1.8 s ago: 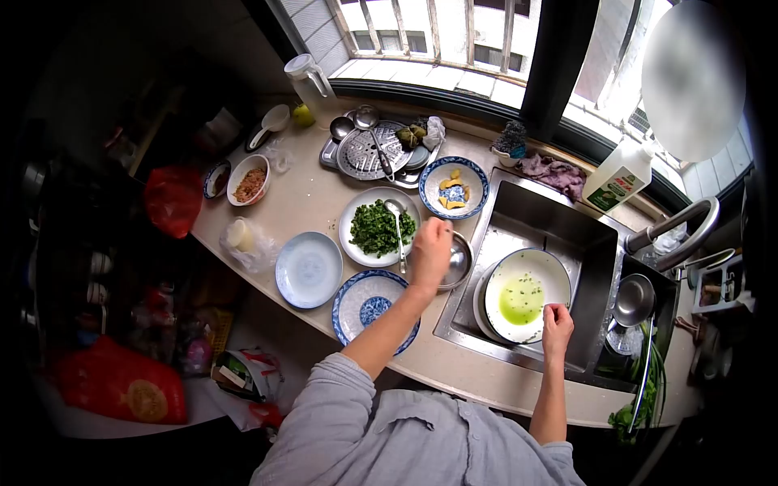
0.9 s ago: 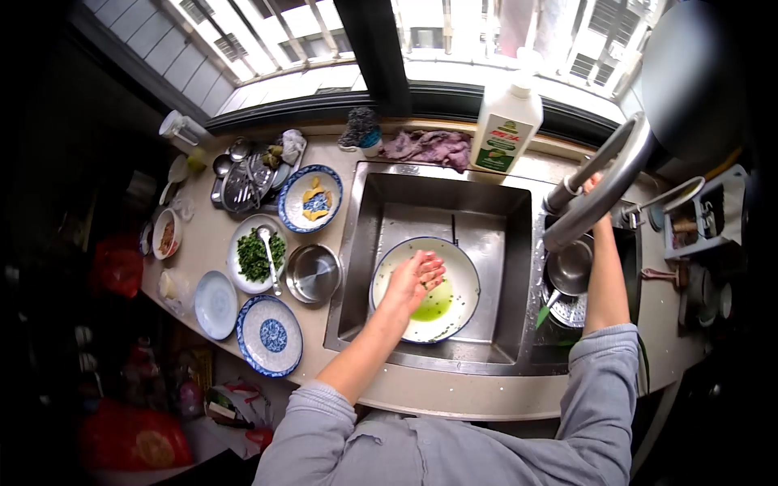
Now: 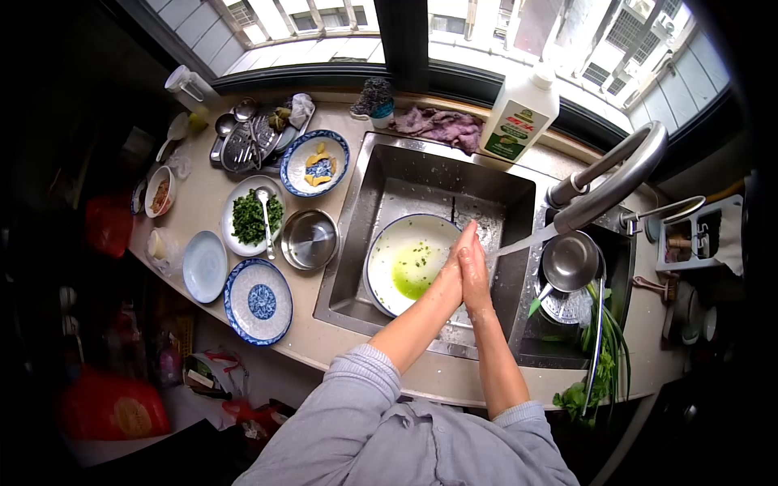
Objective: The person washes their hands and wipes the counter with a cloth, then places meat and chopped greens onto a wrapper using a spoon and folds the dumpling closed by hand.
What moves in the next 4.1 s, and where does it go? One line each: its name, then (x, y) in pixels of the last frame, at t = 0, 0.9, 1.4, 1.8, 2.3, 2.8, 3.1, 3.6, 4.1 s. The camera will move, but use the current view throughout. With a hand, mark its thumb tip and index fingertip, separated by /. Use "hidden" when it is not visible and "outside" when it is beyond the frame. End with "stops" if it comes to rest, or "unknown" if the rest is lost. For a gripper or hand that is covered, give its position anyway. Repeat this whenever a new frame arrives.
large white bowl with blue floral outside: (416, 265) (416, 265) (416, 265) (416, 265) (416, 265) (430, 268) (450, 271) (463, 245) (458, 249)
left hand: (467, 222)/(487, 231) (475, 237)/(483, 237) (474, 298)/(487, 284) (477, 278)/(477, 269) (426, 245)/(421, 233) (378, 249)/(387, 253) (368, 247)/(386, 254) (385, 256)/(381, 262) (414, 264)/(402, 251)
right hand: (464, 250)/(473, 229) (483, 246)/(479, 239) (487, 259)/(478, 264) (481, 252)/(474, 254) (468, 273)/(480, 262) (477, 281)/(478, 265) (491, 297)/(488, 286) (483, 291)/(476, 284) (487, 287)/(507, 269)

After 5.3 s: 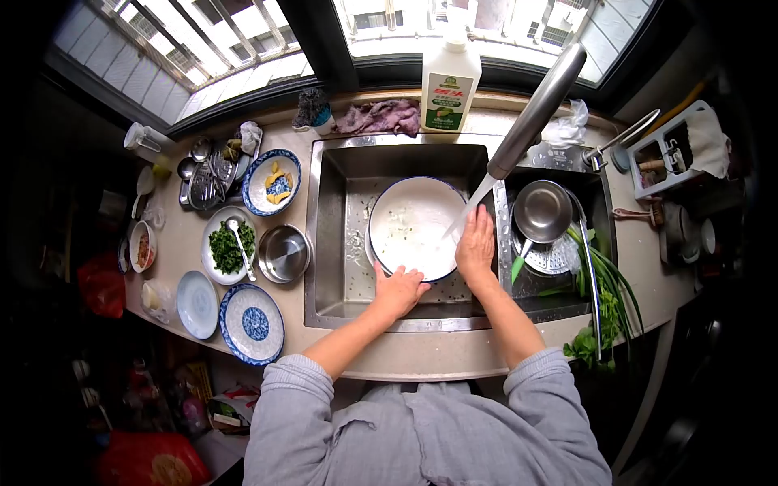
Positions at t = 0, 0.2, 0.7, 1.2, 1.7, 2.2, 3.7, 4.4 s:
blue and white patterned plate: (253, 323) (253, 323) (253, 323) (253, 323) (253, 323) (253, 323) (254, 327) (174, 330)
purple cloth: (378, 118) (378, 118) (378, 118) (378, 118) (378, 118) (378, 118) (382, 117) (203, 317)
left hand: (425, 288)/(416, 279) (400, 258)/(395, 250) (450, 202)/(457, 210) (368, 251)/(353, 236) (391, 239)/(394, 226) (219, 353)/(217, 350) (232, 345)/(233, 335) (168, 355)/(167, 345)
right hand: (464, 231)/(471, 211) (438, 247)/(431, 235) (453, 205)/(440, 205) (451, 194)/(459, 196) (431, 229)/(425, 227) (421, 277)/(421, 263) (355, 129)/(362, 114) (202, 316)/(193, 306)

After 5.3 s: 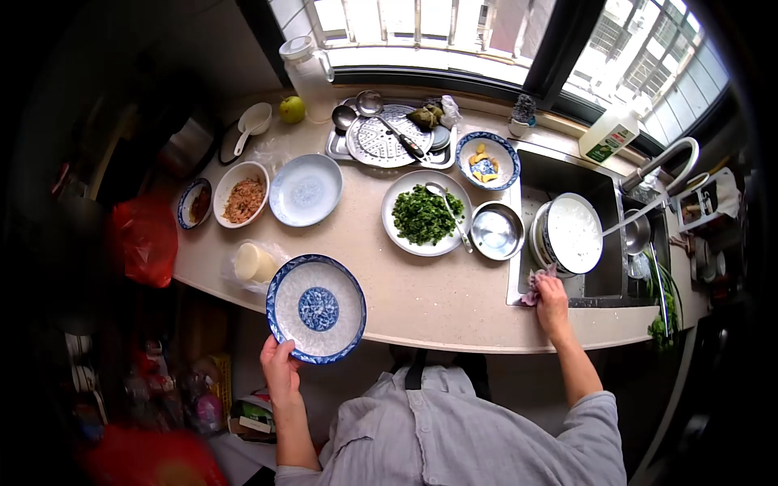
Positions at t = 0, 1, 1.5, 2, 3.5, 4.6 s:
blue and white patterned plate: (317, 309) (352, 280) (366, 275) stops
purple cloth: (536, 288) (622, 309) (636, 207) (630, 223) hidden (641, 268)
left hand: (290, 343)/(287, 326) (335, 314)/(332, 308) (487, 302)/(474, 293) (605, 226)/(601, 231) (598, 276)/(591, 261) (582, 269)/(574, 265)
right hand: (539, 291)/(538, 285) (615, 320)/(617, 311) (622, 217)/(620, 210) (611, 230)/(611, 228) (603, 252)/(599, 241) (611, 223)/(604, 217)

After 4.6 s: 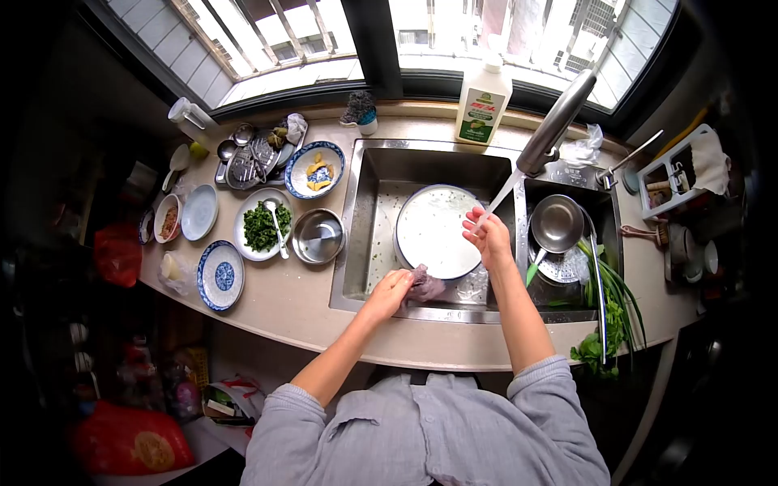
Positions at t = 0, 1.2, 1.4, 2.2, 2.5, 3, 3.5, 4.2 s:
purple cloth: (419, 287) (326, 310) stops
left hand: (411, 276)/(413, 271) (484, 256)/(492, 236) (479, 250)/(490, 234) (473, 132)/(473, 138) (473, 46)/(491, 56) (452, 125)/(468, 136) (501, 252)/(481, 242) (486, 251)/(474, 229)
right hand: (479, 218)/(474, 210) (487, 217)/(487, 235) (497, 216)/(468, 220) (521, 138)/(520, 120) (512, 61)/(494, 35) (529, 136)/(525, 123) (519, 249)/(485, 239) (515, 230)/(472, 222)

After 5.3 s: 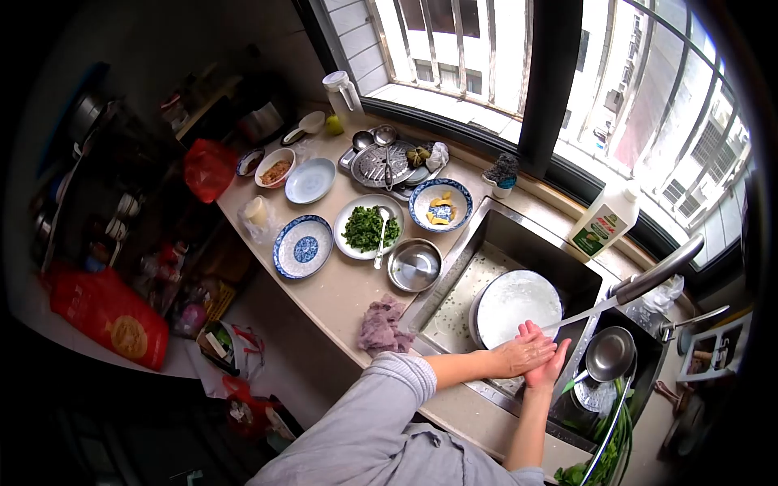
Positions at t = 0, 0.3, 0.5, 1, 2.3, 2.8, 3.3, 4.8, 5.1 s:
left hand: (534, 367)/(548, 352) (536, 348)/(536, 341) (540, 333)/(537, 333) (546, 322)/(549, 326) (541, 340)/(545, 334) (550, 309)/(555, 309) (539, 316)/(546, 313) (553, 332)/(551, 328) (546, 353)/(552, 343)
right hand: (571, 338)/(536, 324) (546, 327)/(533, 331) (541, 324)/(538, 329) (553, 330)/(543, 318) (562, 325)/(546, 319) (539, 320)/(550, 307) (540, 312)/(548, 305) (564, 327)/(541, 317) (562, 327)/(542, 318)

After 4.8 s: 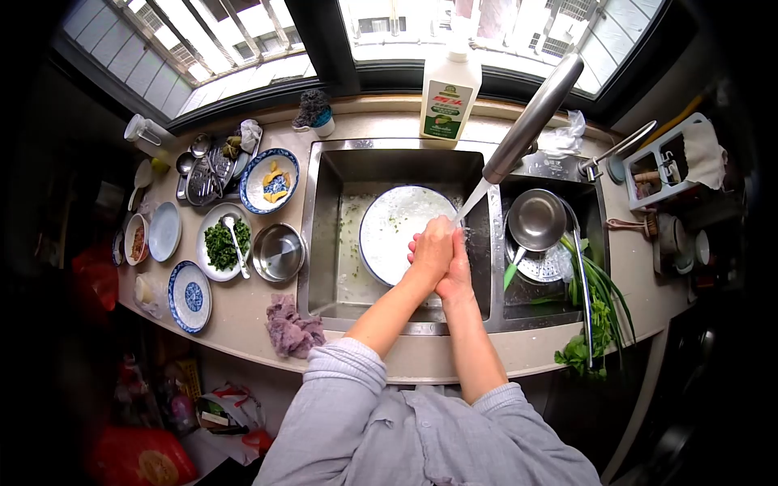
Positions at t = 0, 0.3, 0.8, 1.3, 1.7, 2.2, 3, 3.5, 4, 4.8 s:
small stainless steel bowl: (277, 253) (277, 253) (277, 253) (277, 253) (277, 253) (277, 253) (277, 253) (278, 252) (337, 245) (445, 259)
left hand: (454, 237)/(449, 232) (456, 263)/(456, 250) (443, 254)/(440, 248) (426, 214)/(441, 209) (436, 200)/(442, 196) (459, 255)/(459, 245) (449, 256)/(451, 236) (289, 268)/(295, 269) (315, 264)/(312, 264) (417, 275)/(414, 275)
right hand: (459, 228)/(428, 230) (458, 228)/(430, 230) (430, 241)/(433, 246) (430, 257)/(430, 234) (428, 262)/(438, 233) (462, 227)/(455, 224) (439, 241)/(433, 247) (470, 227)/(469, 220) (449, 240)/(447, 235) (521, 215)/(519, 208)

